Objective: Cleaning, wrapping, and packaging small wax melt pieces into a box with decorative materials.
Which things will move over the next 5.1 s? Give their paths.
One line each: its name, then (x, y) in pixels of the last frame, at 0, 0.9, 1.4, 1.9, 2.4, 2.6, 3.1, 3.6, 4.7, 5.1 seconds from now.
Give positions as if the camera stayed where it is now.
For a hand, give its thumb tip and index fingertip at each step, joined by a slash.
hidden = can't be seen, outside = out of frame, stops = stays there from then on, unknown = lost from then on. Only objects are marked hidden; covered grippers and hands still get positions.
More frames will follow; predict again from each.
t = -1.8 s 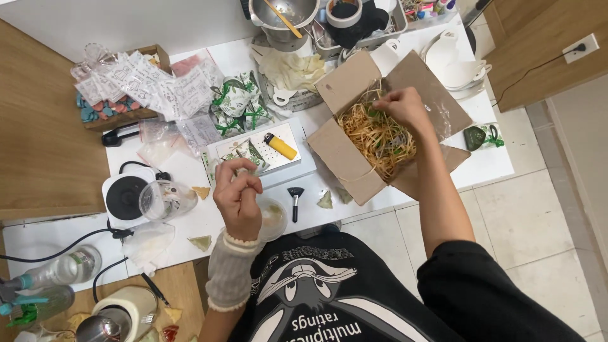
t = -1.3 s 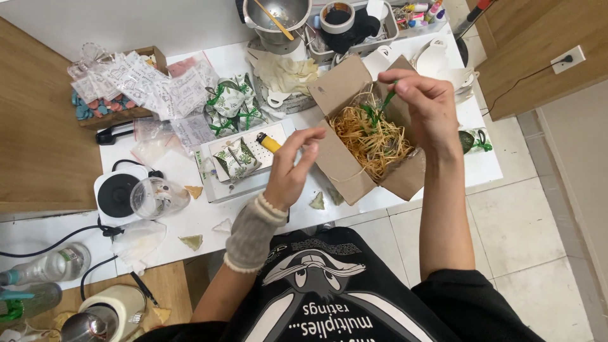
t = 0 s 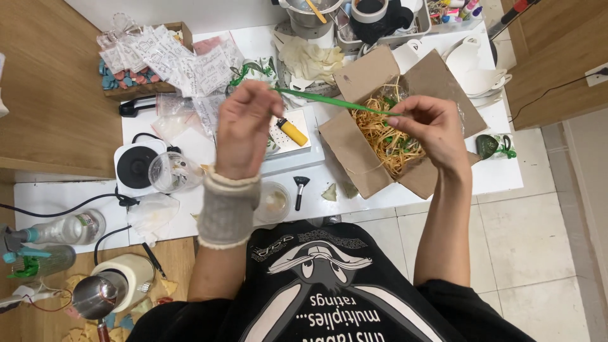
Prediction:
green ribbon: (333, 101) (291, 113) (278, 124) (269, 127) (289, 139) (310, 159) (387, 204) (441, 200) (452, 154) (449, 151)
small teal-handled scissors: hidden hidden hidden hidden hidden hidden hidden (441, 195) (454, 183) (455, 190)
left hand: (265, 96)/(271, 98) (281, 139)/(288, 136) (289, 144)/(293, 137) (281, 137)/(284, 138) (298, 153)/(295, 152) (305, 153)/(287, 142) (391, 206)/(384, 207) (445, 204)/(440, 205) (452, 156)/(448, 158) (447, 149)/(442, 157)
right hand: (393, 121)/(393, 113) (302, 119)/(282, 115) (287, 117)/(263, 111) (292, 142)/(287, 144) (308, 153)/(308, 154) (325, 162)/(328, 164) (405, 203)/(402, 201) (431, 196)/(435, 207) (448, 187)/(455, 194) (454, 197)/(461, 199)

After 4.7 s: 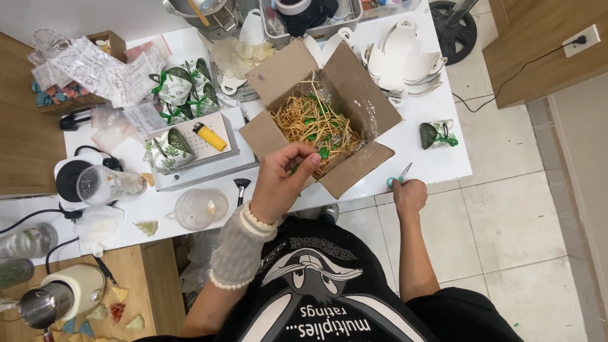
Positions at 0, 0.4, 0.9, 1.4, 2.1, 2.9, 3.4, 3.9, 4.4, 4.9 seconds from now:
green ribbon: (319, 156) (310, 154) (330, 169) (328, 178) (337, 176) (358, 184) (370, 183) (241, 169) (108, 219) (71, 227)
small teal-handled scissors: (400, 177) (398, 184) (340, 203) (338, 203) (360, 211) hidden hidden hidden hidden hidden
left hand: (317, 158)/(318, 160) (308, 152)/(305, 160) (329, 165)/(321, 172) (333, 176)/(321, 181) (334, 174)/(330, 180) (373, 165)/(372, 173) (386, 163)/(383, 172) (232, 156)/(241, 160) (96, 208)/(105, 200) (65, 234)/(70, 210)
right hand: (393, 181)/(403, 188) (396, 192)/(404, 193) (342, 220)/(325, 213) (339, 218)/(326, 221) (360, 228)/(352, 233) (389, 179)/(388, 184) (401, 163)/(401, 159) (406, 137)/(409, 143) (217, 182)/(213, 174) (210, 148)/(215, 134)

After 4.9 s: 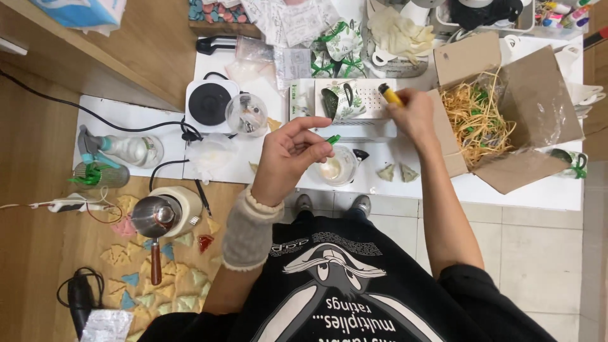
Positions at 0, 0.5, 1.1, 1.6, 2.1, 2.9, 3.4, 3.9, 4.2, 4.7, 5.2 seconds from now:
green ribbon: (329, 142) (318, 135) (344, 95) (353, 101) (356, 105) (361, 107) (359, 105) (355, 106) (349, 105) (362, 97) (397, 116)
yellow lighter: (390, 96) (394, 119) (408, 101) (398, 107) (395, 112) (392, 114) (395, 114) (401, 113) (395, 84) (394, 86) (391, 90)
left hand: (326, 147)/(329, 124) (350, 130)/(348, 111) (345, 91)/(345, 96) (353, 98)/(351, 105) (356, 101)/(354, 110) (360, 102)/(356, 111) (356, 102)/(355, 109) (351, 104)/(352, 108) (341, 103)/(344, 107) (351, 100)/(355, 102) (347, 128)/(353, 115)
right hand: (390, 106)/(396, 94) (356, 125)/(354, 128) (372, 106)/(371, 109) (415, 80)/(389, 120) (413, 86)/(386, 117) (401, 88)/(379, 101) (404, 92)/(384, 103) (410, 90)/(389, 103) (397, 84)/(402, 83) (366, 117)/(362, 102) (429, 74)/(427, 72)

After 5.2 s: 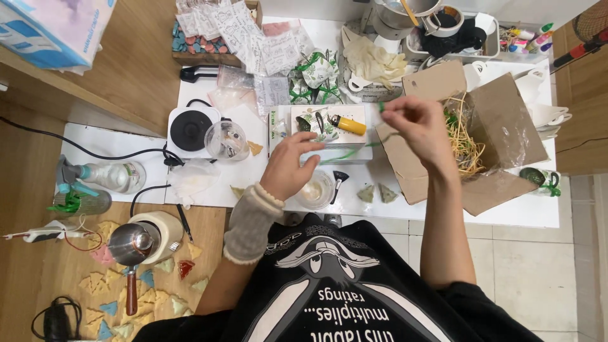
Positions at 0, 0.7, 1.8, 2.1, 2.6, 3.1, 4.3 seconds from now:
green ribbon: (361, 147) (326, 128) (320, 137) (340, 159) (332, 157) (328, 156) (325, 138)
left hand: (317, 158)/(322, 146) (318, 126)/(315, 124) (278, 163)/(276, 167) (342, 175)/(340, 163) (335, 168)/(335, 159) (326, 163)/(322, 148) (304, 145)/(299, 146)
right hand: (387, 110)/(385, 108) (326, 126)/(324, 117) (357, 145)/(353, 141) (347, 145)/(339, 132) (338, 167)/(336, 166) (337, 163)/(338, 163) (344, 132)/(343, 132)

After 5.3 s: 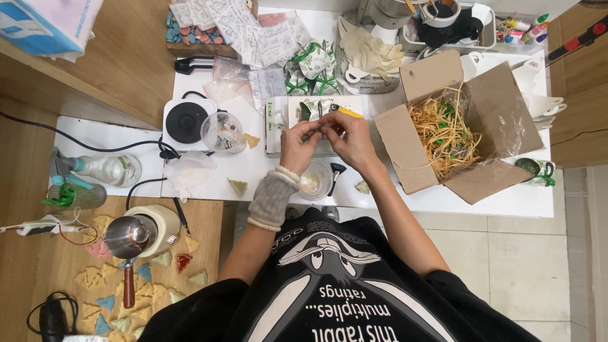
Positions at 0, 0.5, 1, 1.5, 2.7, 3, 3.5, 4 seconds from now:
leaf-patterned paper gift box: (314, 112) (314, 112) (314, 112) (314, 112) (314, 112) (314, 112) (314, 112) (314, 125)
left hand: (320, 134)/(321, 123) (318, 128)/(318, 128) (322, 127)/(319, 126) (309, 129)/(312, 125) (312, 134)/(308, 137) (314, 139)/(312, 139) (312, 143)/(308, 141) (300, 147)/(304, 127)
right hand: (327, 128)/(321, 122) (324, 124)/(321, 124) (327, 124)/(329, 125) (315, 135)/(316, 129) (320, 131)/(317, 127) (322, 133)/(321, 131) (331, 133)/(332, 134) (333, 134)/(335, 119)

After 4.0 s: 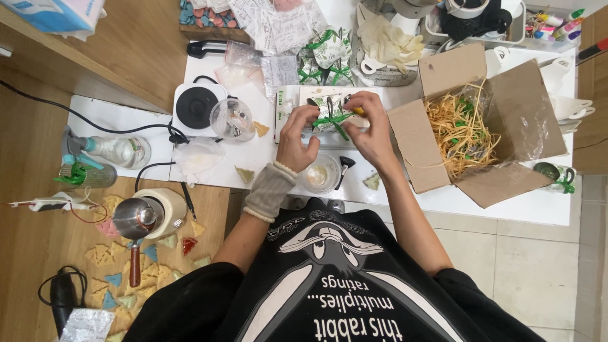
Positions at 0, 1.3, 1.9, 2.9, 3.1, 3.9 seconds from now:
green ribbon: (332, 122) (324, 124) (332, 120) (331, 120) (332, 109) outside
leaf-patterned paper gift box: (329, 111) (324, 111) (331, 110) (327, 114) (326, 105) (344, 5)
left hand: (313, 134)/(317, 114) (312, 146)/(305, 143) (326, 115)/(320, 120) (320, 143)/(302, 93) (321, 127)/(315, 85) (342, 21)/outside
right hand: (347, 123)/(351, 107) (333, 121)/(334, 115) (342, 114)/(346, 116) (364, 122)/(363, 124) (369, 127)/(367, 127) (400, 150)/(394, 151)

